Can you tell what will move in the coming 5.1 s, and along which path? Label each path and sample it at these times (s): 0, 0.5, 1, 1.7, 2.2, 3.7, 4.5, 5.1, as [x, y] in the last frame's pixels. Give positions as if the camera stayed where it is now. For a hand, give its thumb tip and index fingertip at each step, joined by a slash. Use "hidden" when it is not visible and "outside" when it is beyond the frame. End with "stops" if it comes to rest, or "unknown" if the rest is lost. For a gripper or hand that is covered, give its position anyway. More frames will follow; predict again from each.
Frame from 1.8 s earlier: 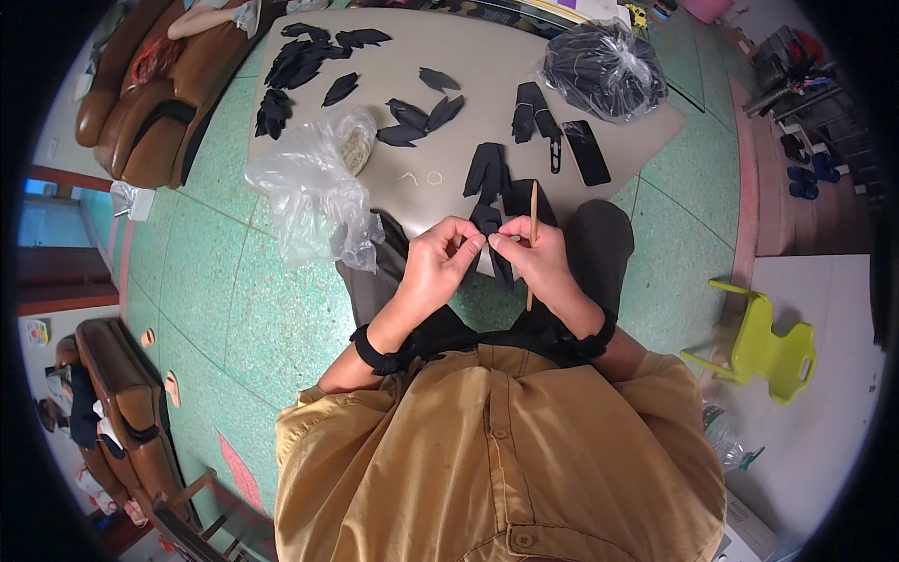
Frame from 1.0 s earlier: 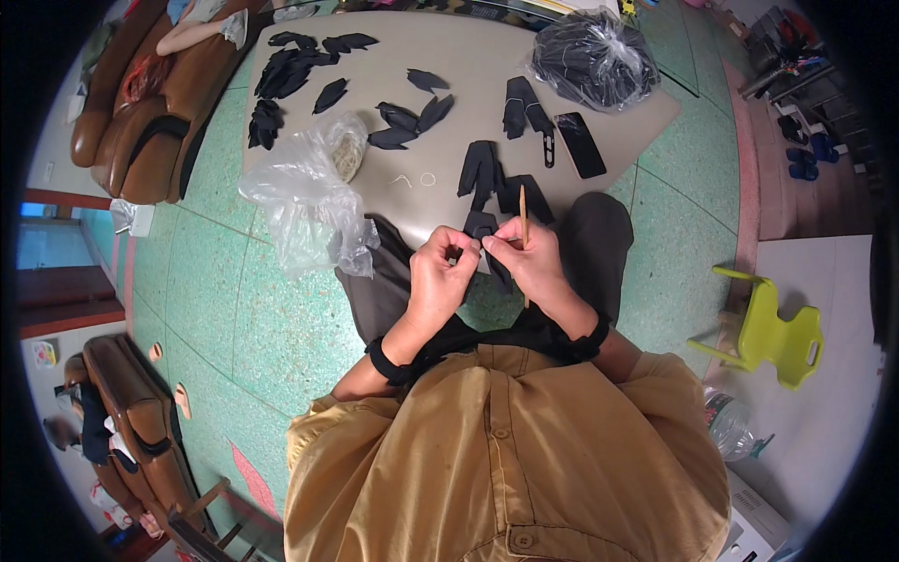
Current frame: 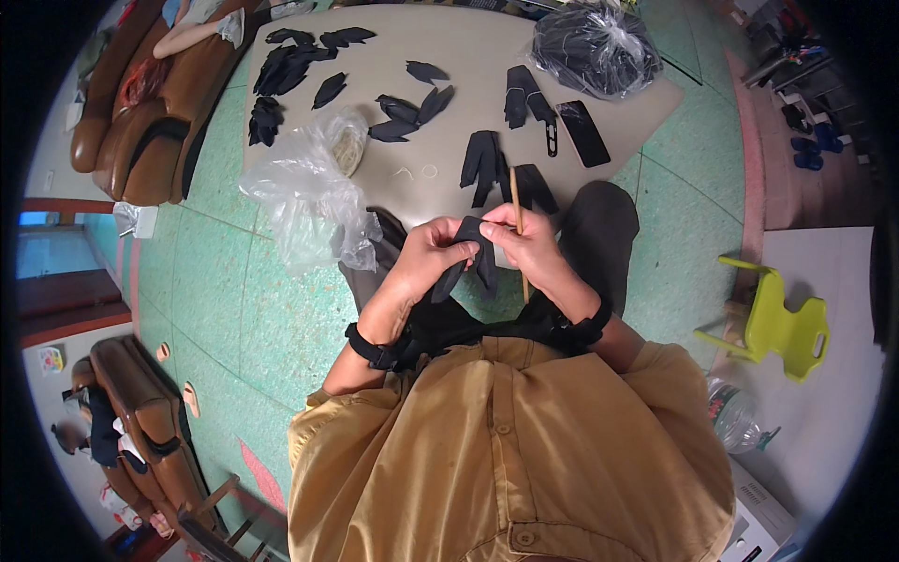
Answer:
black V-shaped fabric piece: [471, 239] [469, 234] [476, 241] [475, 234] [481, 228] [487, 225] [469, 229] [476, 230]
wooden stick: [521, 232] [519, 246] [518, 231] [514, 238] [516, 232] [526, 240] [523, 244] [515, 251]
left hand: [473, 243]/[471, 228] [472, 237]/[478, 242] [485, 248]/[479, 257] [468, 231]/[485, 241] [478, 238]/[484, 238] [477, 237]/[467, 234] [474, 239]/[479, 237] [475, 235]/[478, 235]
right hand: [487, 227]/[485, 225] [487, 244]/[489, 244] [487, 239]/[493, 231] [489, 232]/[494, 221] [493, 227]/[501, 219] [492, 232]/[504, 226] [491, 236]/[493, 242] [491, 245]/[484, 248]

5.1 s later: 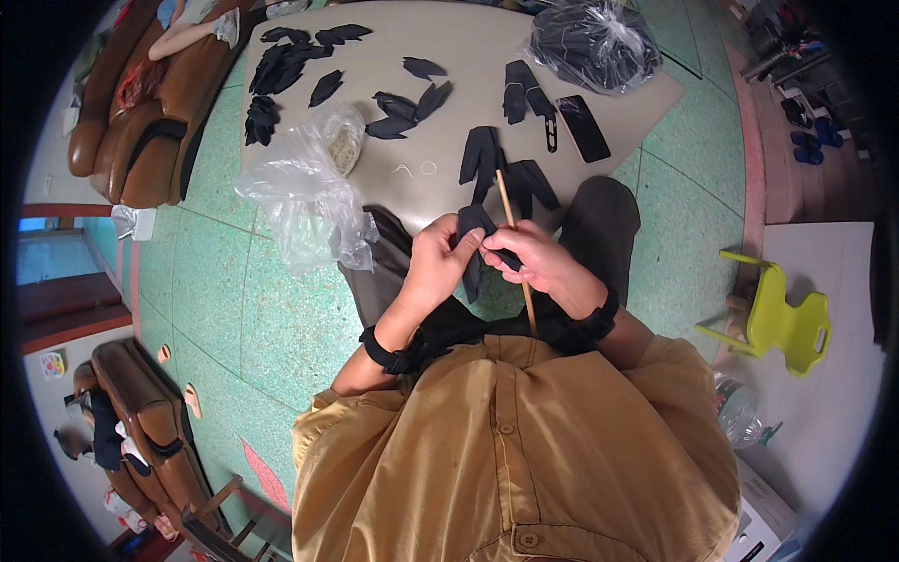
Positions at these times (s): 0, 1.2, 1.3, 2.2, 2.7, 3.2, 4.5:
black V-shaped fabric piece: [478, 228] [476, 235] [473, 231] [467, 225] [468, 224] [461, 212] [486, 225]
wooden stick: [517, 249] [530, 248] [531, 246] [533, 240] [524, 237] [524, 242] [523, 233]
left hand: [477, 232]/[479, 232] [483, 241]/[489, 243] [480, 239]/[485, 241] [476, 232]/[482, 233] [483, 234]/[486, 237] [474, 221]/[476, 222] [479, 247]/[489, 250]
right hand: [493, 242]/[486, 246] [501, 252]/[500, 260] [499, 249]/[498, 256] [494, 240]/[497, 247] [489, 242]/[501, 244] [489, 247]/[492, 250] [491, 233]/[506, 237]

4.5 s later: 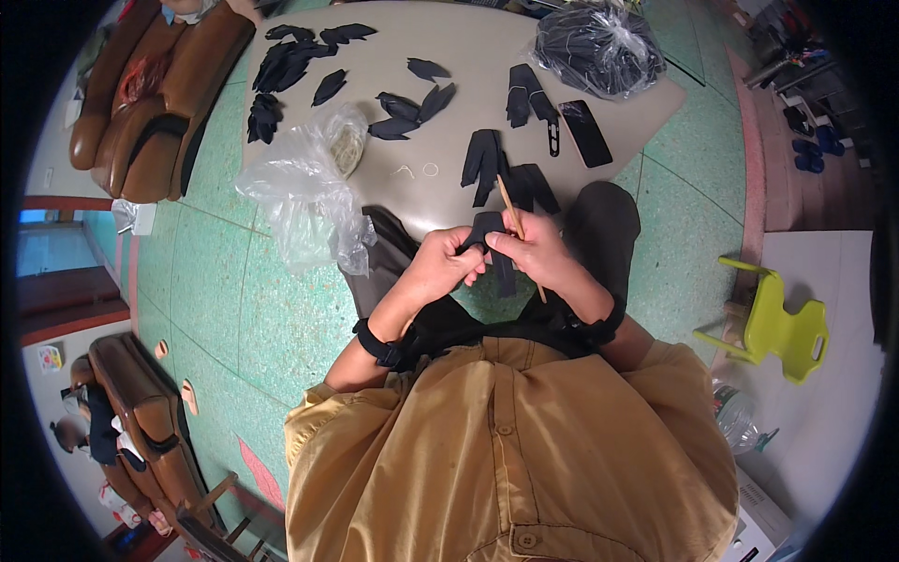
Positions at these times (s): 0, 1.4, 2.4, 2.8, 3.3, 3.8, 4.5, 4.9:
black V-shaped fabric piece: [486, 229] [486, 223] [491, 217] [491, 215] [499, 210] [506, 204] [501, 208] [497, 213]
left hand: [478, 251]/[488, 254] [477, 235]/[473, 235] [472, 233]/[468, 232] [469, 228]/[460, 233] [474, 227]/[465, 230] [464, 228]/[459, 213] [465, 223]/[456, 223] [474, 241]/[478, 232]
right hand: [491, 237]/[506, 241] [488, 224]/[496, 229] [495, 218]/[499, 225] [489, 224]/[489, 230] [497, 215]/[498, 220] [504, 207]/[504, 211] [494, 212]/[496, 215] [492, 224]/[494, 224]

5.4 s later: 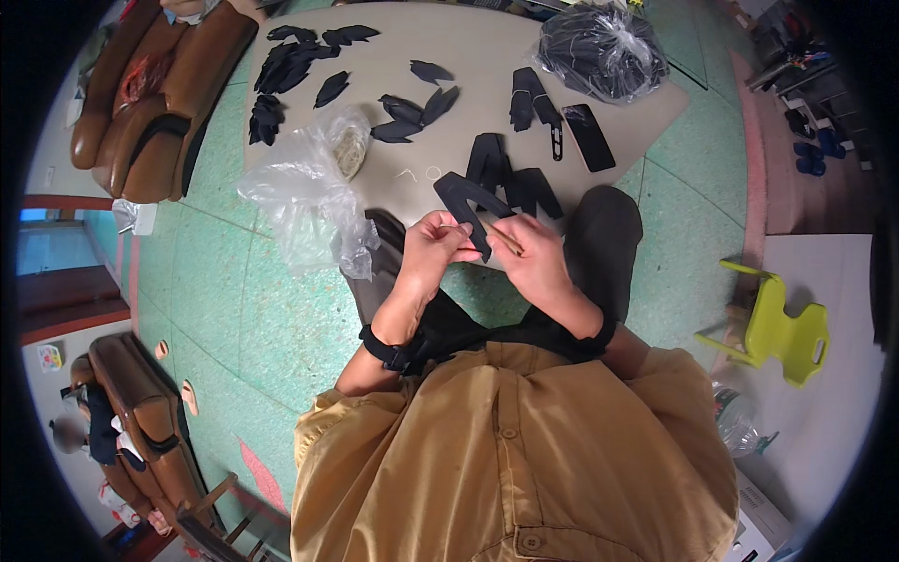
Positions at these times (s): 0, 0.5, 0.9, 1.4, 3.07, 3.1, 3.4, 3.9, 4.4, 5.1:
black V-shaped fabric piece: [466, 201] [475, 203] [462, 198] [474, 203] [521, 208] [520, 206] [520, 205] [513, 213] [506, 224] [471, 208]
wooden stick: [517, 250] [496, 248] [520, 215] [525, 241] [546, 235] [547, 234] [546, 232] [547, 232] [534, 225] [509, 261]
left hand: [468, 227]/[465, 227] [476, 242]/[475, 234] [474, 231]/[470, 231] [478, 232]/[472, 235] [491, 245]/[488, 243] [490, 244]/[487, 242] [496, 256]/[492, 251] [489, 249]/[493, 249] [492, 255]/[495, 257] [476, 237]/[478, 243]
right hand: [495, 236]/[499, 230] [492, 244]/[498, 239] [498, 217]/[502, 213] [493, 228]/[492, 238] [510, 229]/[520, 230] [510, 230]/[520, 231] [511, 237]/[525, 231] [503, 228]/[512, 227] [497, 224]/[507, 227] [496, 253]/[506, 242]

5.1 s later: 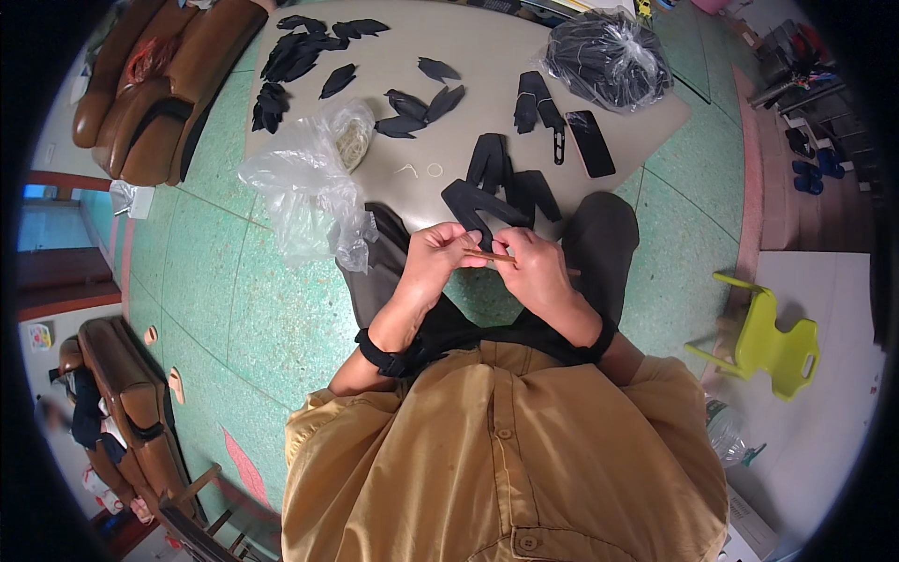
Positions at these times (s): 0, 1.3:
black V-shaped fabric piece: [471, 205] [503, 221]
wooden stick: [506, 260] [537, 232]
right hand: [494, 251]/[504, 241] [495, 227]/[500, 234]

